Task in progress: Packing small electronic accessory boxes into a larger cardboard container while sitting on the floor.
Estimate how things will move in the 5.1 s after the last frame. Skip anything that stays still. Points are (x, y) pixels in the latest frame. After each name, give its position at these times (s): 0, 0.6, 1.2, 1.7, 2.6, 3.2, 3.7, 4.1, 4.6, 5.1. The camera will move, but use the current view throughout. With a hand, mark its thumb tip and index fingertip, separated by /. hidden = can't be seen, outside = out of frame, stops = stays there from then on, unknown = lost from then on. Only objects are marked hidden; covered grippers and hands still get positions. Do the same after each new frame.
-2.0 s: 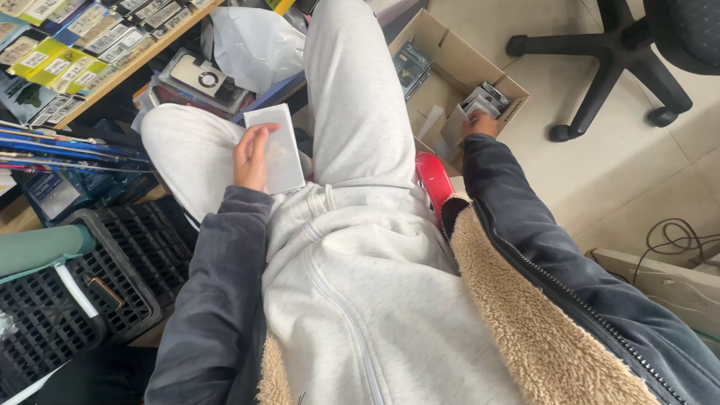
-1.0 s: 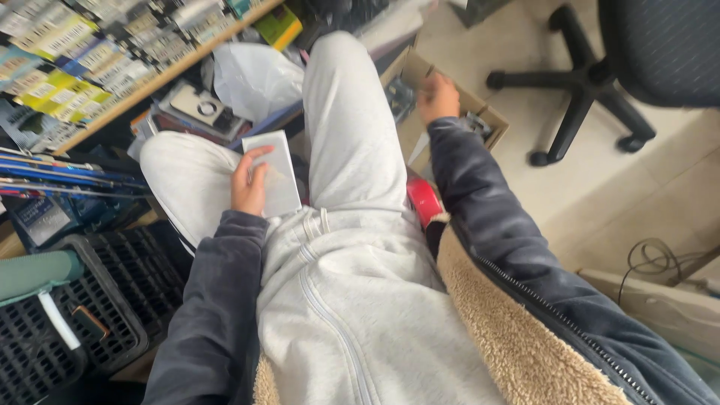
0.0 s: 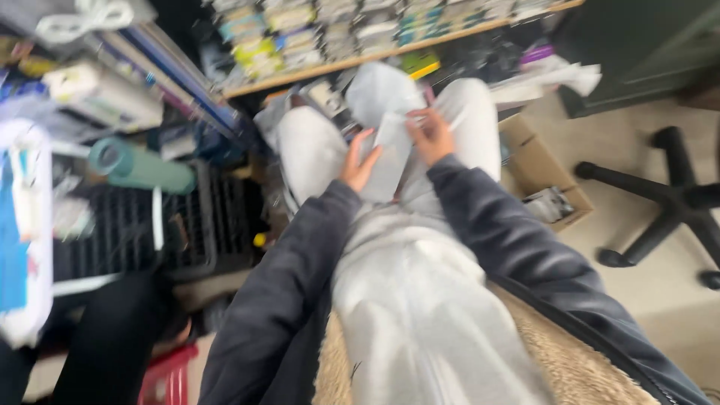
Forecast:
black screen protector with gold triangular emblem: hidden hidden (409, 112) (428, 104) (399, 121) (398, 121) (396, 118) (389, 115) (387, 114) (397, 120)
left hand: (379, 146)/(371, 129) (395, 146)/(388, 141) (390, 146)/(385, 142) (380, 145)/(384, 146) (385, 142)/(386, 148) (378, 140)/(382, 148) (380, 139)/(379, 140) (373, 137)/(371, 135) (372, 133)/(363, 133) (379, 141)/(381, 144)
right hand: (410, 123)/(410, 114) (405, 124)/(405, 123) (405, 116)/(410, 121) (450, 91)/(440, 88) (404, 117)/(404, 96) (404, 122)/(408, 94) (405, 119)/(412, 91) (405, 119)/(408, 96) (396, 128)/(385, 124) (386, 136)/(376, 126)

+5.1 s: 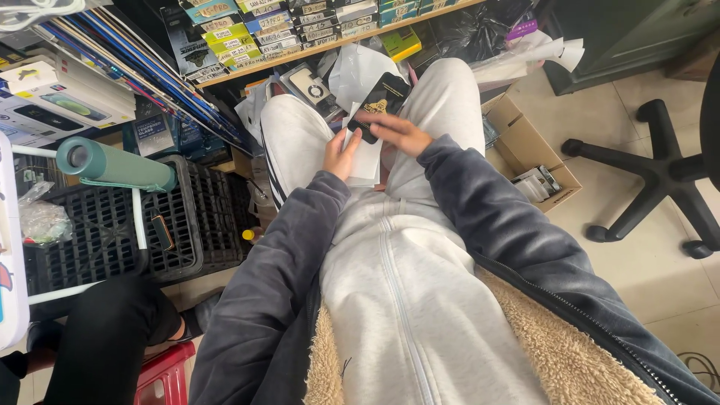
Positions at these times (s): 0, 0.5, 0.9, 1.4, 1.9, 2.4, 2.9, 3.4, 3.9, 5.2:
left hand: (362, 130)/(364, 133) (369, 130)/(370, 137) (365, 131)/(365, 136) (362, 131)/(362, 136) (359, 129)/(359, 130) (357, 126)/(348, 126) (355, 123)/(347, 121) (357, 132)/(352, 130) (364, 131)/(365, 133) (362, 129)/(364, 134)
right hand: (368, 124)/(357, 114) (364, 132)/(353, 122) (364, 137)/(356, 121) (365, 132)/(357, 117) (368, 130)/(361, 113) (372, 115)/(368, 99) (368, 128)/(358, 113) (390, 103)/(398, 77) (383, 106)/(383, 83) (368, 125)/(359, 113)

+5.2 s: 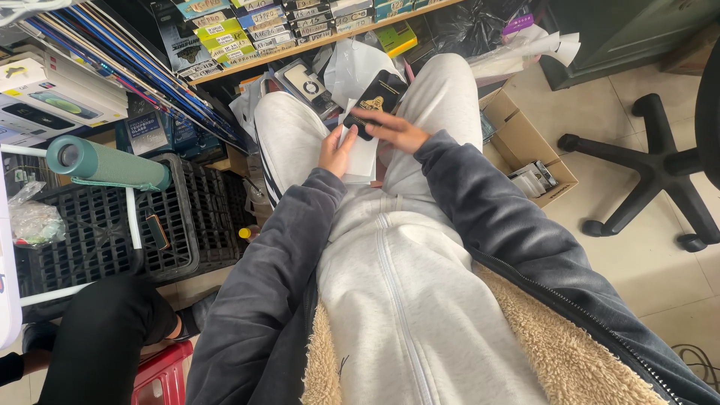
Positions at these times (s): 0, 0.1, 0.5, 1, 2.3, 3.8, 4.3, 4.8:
black screen protector with gold triangular emblem: (375, 104) (375, 106) (366, 101) (361, 95) (378, 108) (403, 90) (401, 84) (384, 101)
left hand: (358, 127)/(360, 132) (358, 127)/(361, 133) (348, 125)/(349, 127) (345, 121)/(344, 118) (364, 128)/(365, 131) stops
right hand: (363, 123)/(355, 110) (364, 123)/(354, 114) (363, 125)/(354, 107) (362, 131)/(352, 130) (378, 104)/(379, 84) (414, 83)/(412, 83) (414, 81)/(409, 77) (387, 98)/(404, 65)

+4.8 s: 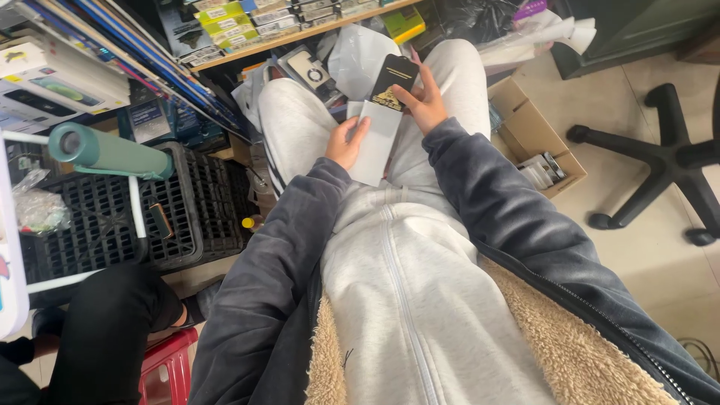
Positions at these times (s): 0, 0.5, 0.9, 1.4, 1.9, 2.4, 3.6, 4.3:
translucent white sleeve: (374, 143) (367, 142) (435, 67) (523, 164) (506, 186) (497, 195) hidden hidden
right hand: (394, 86)/(412, 50) (373, 114)/(375, 103) (464, 55)/(469, 52) (542, 154)/(550, 155) (517, 186)/(519, 187) (511, 188)/(519, 186) (407, 82)/(403, 79) (392, 96)/(387, 95)

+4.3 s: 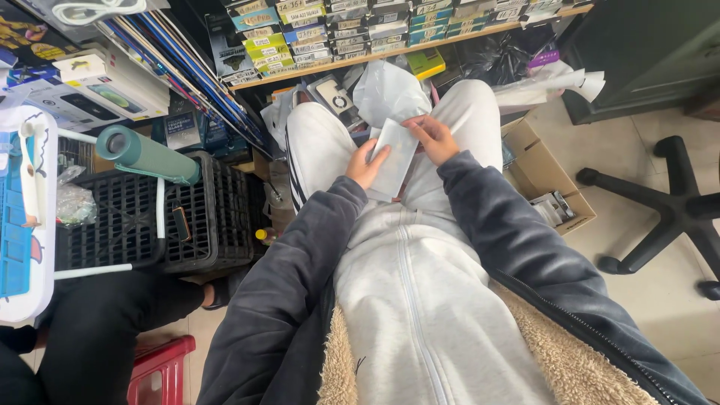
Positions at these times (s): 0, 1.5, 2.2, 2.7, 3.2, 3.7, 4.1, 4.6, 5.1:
stack of white sleeves: (391, 158) (391, 160) (388, 167) (384, 168) (384, 168) (383, 167) (379, 165) stops
black screen protector with gold warrior print: hidden (414, 116) (409, 121) (407, 122) (407, 119) (403, 119) (396, 116) (391, 115) (390, 111)
left hand: (394, 145)/(381, 139) (391, 144)/(390, 150) (385, 143)/(390, 145) (385, 144)/(387, 152) (386, 141)/(389, 146) (383, 141)/(385, 145) (377, 135)/(380, 141) (372, 138)/(374, 138) (373, 140)/(375, 138)
right hand: (411, 123)/(406, 122) (414, 116)/(415, 121) (419, 116)/(435, 92) (393, 139)/(380, 127) (387, 143)/(377, 131) (392, 137)/(383, 130) (390, 142)/(379, 127) (387, 149)/(376, 134) (388, 151)/(376, 139)

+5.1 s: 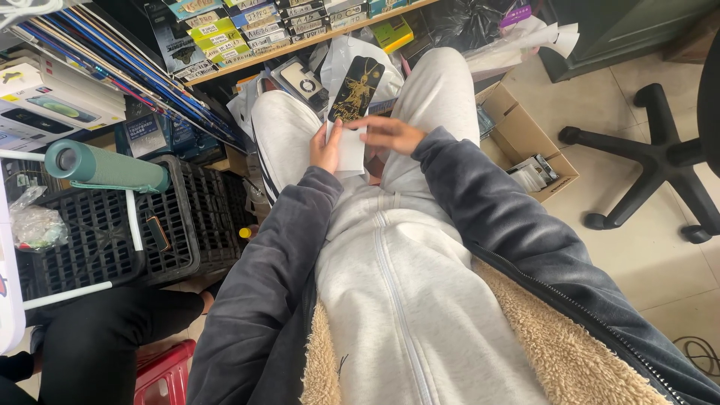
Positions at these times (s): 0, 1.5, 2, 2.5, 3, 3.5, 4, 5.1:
black screen protector with gold warrior print: (356, 92) (371, 103) stops
left hand: (342, 125)/(345, 122) (351, 127)/(358, 126) (359, 126)/(360, 127) (356, 127)/(360, 125) (351, 127)/(357, 126) (365, 129)/(361, 129) (354, 127)/(355, 129) (360, 129)/(359, 129)
right hand: (356, 135)/(344, 124) (378, 101)/(388, 66) (373, 103)/(382, 69) (374, 105)/(384, 71) (375, 99)/(384, 66) (375, 101)/(381, 89) (375, 98)/(377, 95) (374, 105)/(389, 65)

